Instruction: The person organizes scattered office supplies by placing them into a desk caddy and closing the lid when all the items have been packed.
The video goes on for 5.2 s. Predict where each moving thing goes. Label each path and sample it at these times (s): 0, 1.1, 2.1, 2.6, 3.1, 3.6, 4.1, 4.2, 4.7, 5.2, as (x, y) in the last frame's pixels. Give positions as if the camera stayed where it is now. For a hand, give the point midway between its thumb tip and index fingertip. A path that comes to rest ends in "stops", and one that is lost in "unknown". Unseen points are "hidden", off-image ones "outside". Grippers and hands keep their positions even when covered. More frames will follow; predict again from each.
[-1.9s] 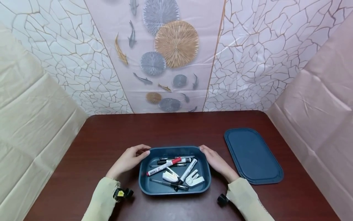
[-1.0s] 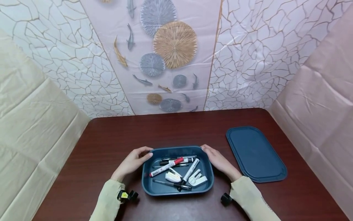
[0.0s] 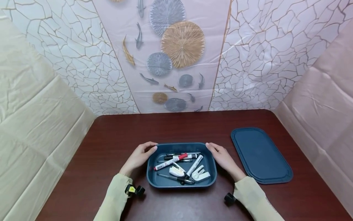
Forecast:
dark blue plastic lid: (261, 155) (261, 155) (261, 155) (262, 156) (264, 157) (268, 147) (267, 133) (267, 131) (256, 126) (234, 118)
left hand: (162, 146) (213, 142) (243, 144) (252, 152) (251, 154) (250, 143) (244, 128) (243, 127) (233, 124) (199, 99)
right hand: (211, 142) (249, 126) (284, 140) (282, 142) (285, 146) (289, 137) (295, 123) (295, 122) (284, 117) (259, 105)

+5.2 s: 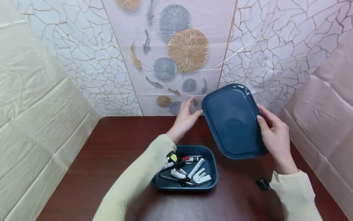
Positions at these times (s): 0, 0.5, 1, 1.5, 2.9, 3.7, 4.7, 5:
dark blue plastic lid: (236, 122) (221, 123) (212, 126) (208, 132) (201, 129) (197, 135) (185, 153) (185, 157)
left hand: (202, 103) (198, 96) (197, 108) (191, 120) (178, 129) (179, 136) (157, 141) (159, 147)
right hand: (260, 110) (239, 109) (227, 110) (220, 118) (229, 123) (225, 129) (218, 144) (219, 144)

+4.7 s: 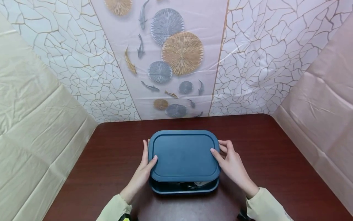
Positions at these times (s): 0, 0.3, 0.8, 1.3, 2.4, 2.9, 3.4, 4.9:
dark blue plastic caddy box: (184, 172) (184, 172) (184, 172) (184, 172) (190, 166) stops
dark blue plastic lid: (184, 155) (184, 160) (183, 164) (184, 165) (190, 161) stops
left hand: (155, 145) (158, 151) (157, 156) (156, 156) (166, 153) stops

